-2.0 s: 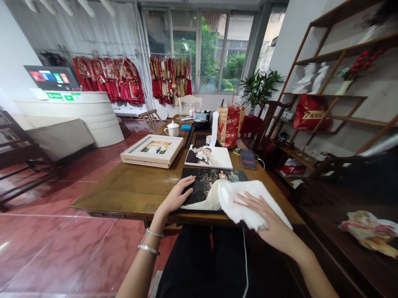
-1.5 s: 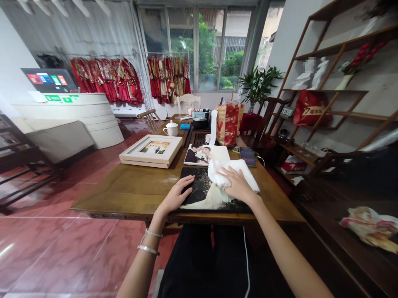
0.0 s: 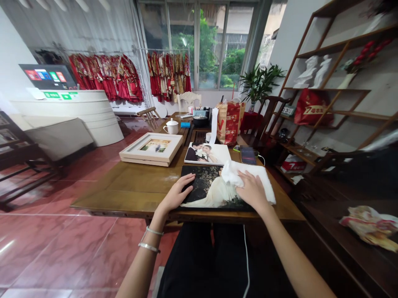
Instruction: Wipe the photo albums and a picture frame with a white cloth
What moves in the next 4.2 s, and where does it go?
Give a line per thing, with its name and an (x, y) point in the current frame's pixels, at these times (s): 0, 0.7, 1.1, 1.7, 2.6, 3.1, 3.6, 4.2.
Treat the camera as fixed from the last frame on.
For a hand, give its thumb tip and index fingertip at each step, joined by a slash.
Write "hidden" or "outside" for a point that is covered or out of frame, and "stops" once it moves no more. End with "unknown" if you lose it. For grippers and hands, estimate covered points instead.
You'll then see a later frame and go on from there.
white cloth: (250, 180) (246, 190) (210, 203) (233, 174) (227, 173) (244, 179) (221, 182) (235, 165)
left hand: (193, 186)/(198, 178) (193, 186)/(197, 178) (189, 179)/(196, 176) (194, 186)/(198, 179) stops
right hand: (238, 186)/(232, 175) (237, 200)/(229, 184) (198, 217)/(190, 203) (223, 176)/(220, 172) (220, 182)/(213, 172) (239, 190)/(231, 176) (222, 203)/(205, 185) (231, 175)/(223, 163)

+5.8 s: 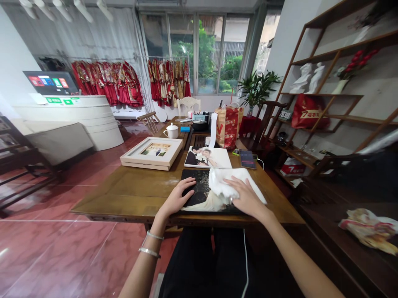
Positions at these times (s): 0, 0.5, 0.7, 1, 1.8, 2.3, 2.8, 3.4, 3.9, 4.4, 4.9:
white cloth: (235, 184) (226, 201) (233, 199) (233, 174) (245, 188) (221, 207) (227, 173) (232, 174) (219, 200) (244, 181) (225, 202)
left hand: (194, 191)/(198, 183) (194, 191)/(198, 183) (194, 191)/(198, 183) (194, 191)/(198, 183) (192, 188)/(198, 183) (191, 185)/(197, 180) (196, 191)/(199, 183) (195, 191)/(199, 183) (189, 182)/(196, 181) (193, 189)/(198, 183) (189, 187)/(197, 183)
right hand: (235, 199)/(221, 183) (230, 225)/(208, 202) (237, 218)/(219, 197) (224, 182)/(218, 171) (233, 195)/(229, 184) (234, 230)/(209, 210) (219, 179)/(217, 172) (227, 180)/(223, 172) (214, 221)/(200, 201) (238, 187)/(231, 176) (227, 224)/(209, 205)

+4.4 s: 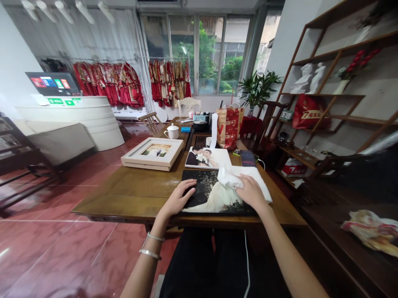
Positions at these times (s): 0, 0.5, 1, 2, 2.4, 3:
white cloth: (245, 181) (225, 203) (234, 176) (225, 175) (253, 188) (257, 186)
left hand: (194, 190)/(198, 184) (189, 188)/(197, 183) (190, 188)/(198, 184) (190, 188)/(198, 183) (190, 187)/(184, 173) (175, 181)/(169, 171)
right hand: (239, 188)/(232, 176) (228, 226)/(209, 206) (229, 188)/(221, 175) (219, 189)/(211, 175) (256, 204)/(239, 189) (246, 210)/(241, 184)

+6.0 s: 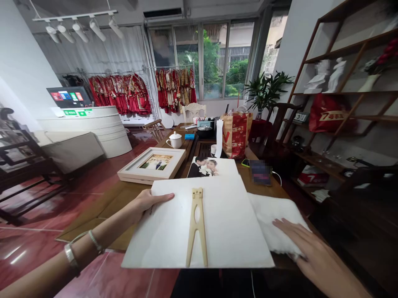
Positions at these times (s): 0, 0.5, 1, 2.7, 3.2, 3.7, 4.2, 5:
white cloth: (277, 223) (315, 213) (271, 220) (292, 226) (325, 227) (251, 203) (258, 209) (261, 236)
dark bridal photo panel with white back and stand: (199, 219) (200, 221) (214, 219) (222, 221) stops
left hand: (173, 196)/(169, 200) (184, 198)/(179, 199) (198, 198)/(189, 200) (197, 223)/(197, 206) stops
right hand: (294, 252)/(273, 224) (326, 216)/(312, 209) (286, 221)/(281, 217) (303, 230)/(302, 220) (322, 232)/(331, 221) (253, 228)/(235, 205) (259, 229)/(245, 210) (271, 266)/(243, 232)

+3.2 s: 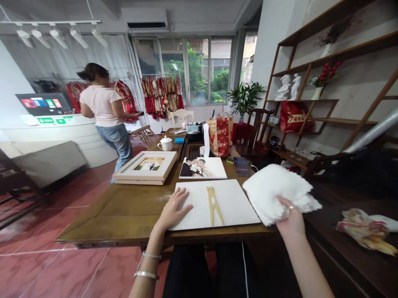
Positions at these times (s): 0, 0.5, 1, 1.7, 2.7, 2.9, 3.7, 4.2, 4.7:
white cloth: (279, 193) (231, 185) (236, 189) (238, 205) (233, 188) (217, 187) (203, 201) (222, 202) (194, 183)
left hand: (192, 205)/(190, 192) (191, 204)/(190, 193) (191, 205)/(190, 193) (191, 206)/(191, 193) (190, 206)/(189, 193) (188, 203)/(188, 192) (179, 193)/(184, 189) (187, 200)/(187, 192) (187, 201)/(189, 193)
right hand: (276, 195)/(282, 188) (233, 202)/(220, 188) (238, 203)/(228, 191) (245, 223)/(226, 205) (233, 200)/(223, 188) (214, 200)/(206, 187) (196, 219)/(187, 203) (227, 218)/(210, 200) (189, 190)/(186, 188)

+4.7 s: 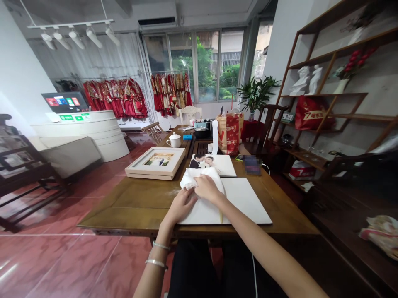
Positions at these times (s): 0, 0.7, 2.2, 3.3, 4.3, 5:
white cloth: (203, 180) (247, 213) (243, 188) (247, 213) (248, 207) (238, 202)
right hand: (198, 187)/(195, 185) (258, 234)/(235, 212) (252, 203)/(239, 187) (253, 233)/(232, 208) (258, 226)/(239, 206) (242, 218)/(227, 199)

